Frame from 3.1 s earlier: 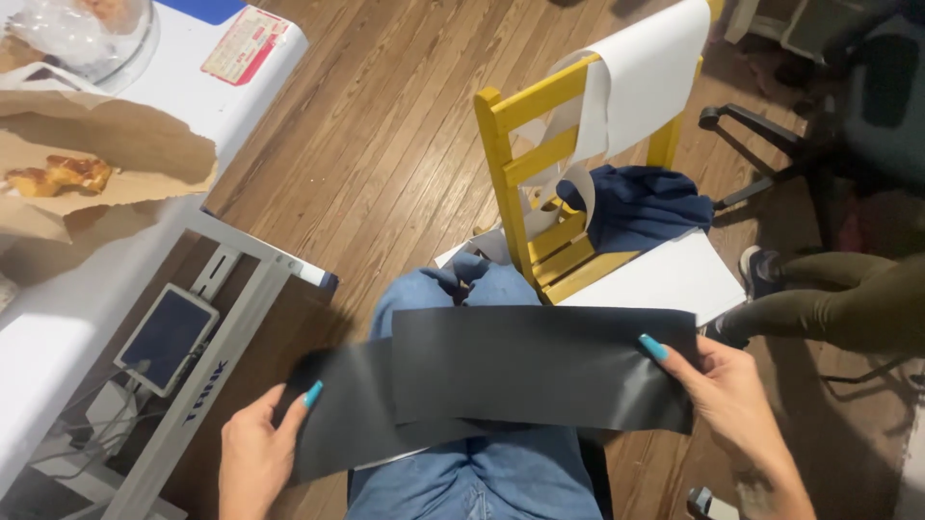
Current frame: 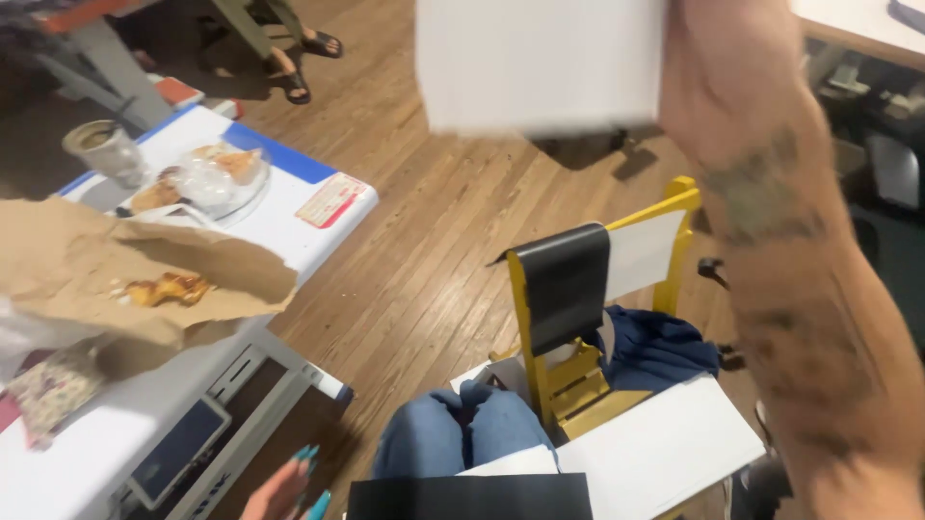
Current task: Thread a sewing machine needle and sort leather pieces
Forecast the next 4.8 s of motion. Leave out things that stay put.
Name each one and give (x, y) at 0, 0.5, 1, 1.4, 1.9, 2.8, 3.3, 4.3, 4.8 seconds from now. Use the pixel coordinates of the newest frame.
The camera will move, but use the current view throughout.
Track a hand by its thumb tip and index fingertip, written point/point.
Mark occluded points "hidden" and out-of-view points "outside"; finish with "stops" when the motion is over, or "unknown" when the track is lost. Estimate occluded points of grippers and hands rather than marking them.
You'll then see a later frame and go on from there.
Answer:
black leather piece: (561, 282) (561, 282) (561, 282) (561, 282) (561, 282) (593, 282) (693, 440) (652, 457) (652, 457)
black leather piece: (470, 498) (470, 498) (470, 498) (470, 498) (470, 498) (470, 498) (470, 498) outside (645, 471)
wide white sheet: (538, 61) (633, 396) outside (722, 510) (641, 472) (680, 443) (680, 443) hidden hidden
narrow white strips: (513, 464) (513, 464) (513, 464) (513, 464) (513, 464) (513, 464) (513, 464) (513, 464) outside
left hand: (291, 481)/(297, 458) (481, 402)/(485, 386) outside outside/(586, 503) (484, 446)/(482, 406) (400, 474)/(397, 435) (307, 512)/(320, 461) outside outside
right hand: outside (767, 338)/(776, 365) (895, 417)/(896, 427) (837, 437)/(840, 440) (647, 464)/(675, 431) (619, 284)/(623, 277) (697, 458)/(704, 451) (560, 519)/outside (700, 437)/(704, 412)

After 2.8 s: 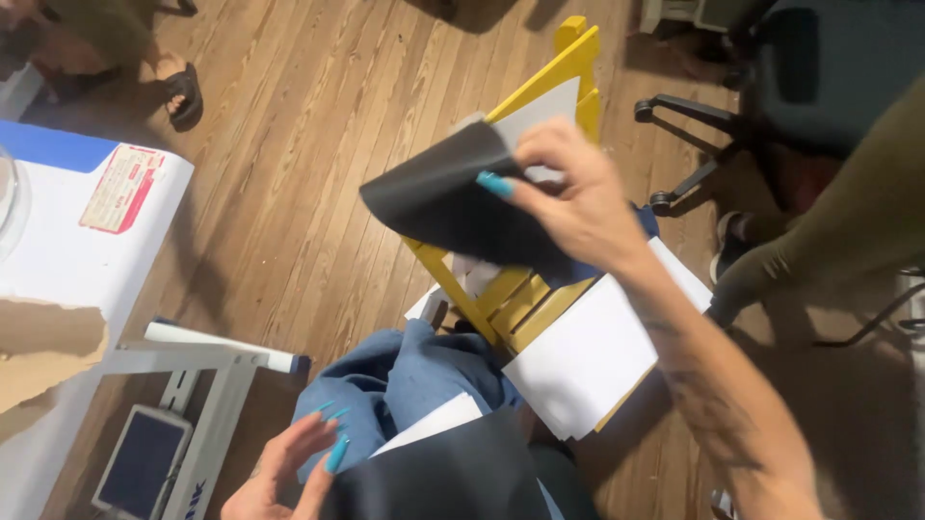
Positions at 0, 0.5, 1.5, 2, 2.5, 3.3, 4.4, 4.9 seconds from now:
black leather piece: (462, 195) (636, 305) (596, 337) stops
black leather piece: (434, 477) (434, 477) (430, 494) (603, 337) (606, 350) (595, 352) outside outside
narrow white strips: (431, 422) (431, 422) (431, 422) (386, 488) (436, 447) (553, 272) stops
left hand: (338, 450)/(323, 414) (276, 498)/(278, 444) outside outside (339, 477)/(352, 451) (502, 351)/(469, 323) outside (531, 487)/(523, 469)
right hand: (500, 183)/(505, 173) (643, 319)/(650, 308) (520, 422)/(538, 418) (649, 291)/(650, 264) (645, 338)/(621, 300) (645, 316)/(682, 284) outside outside

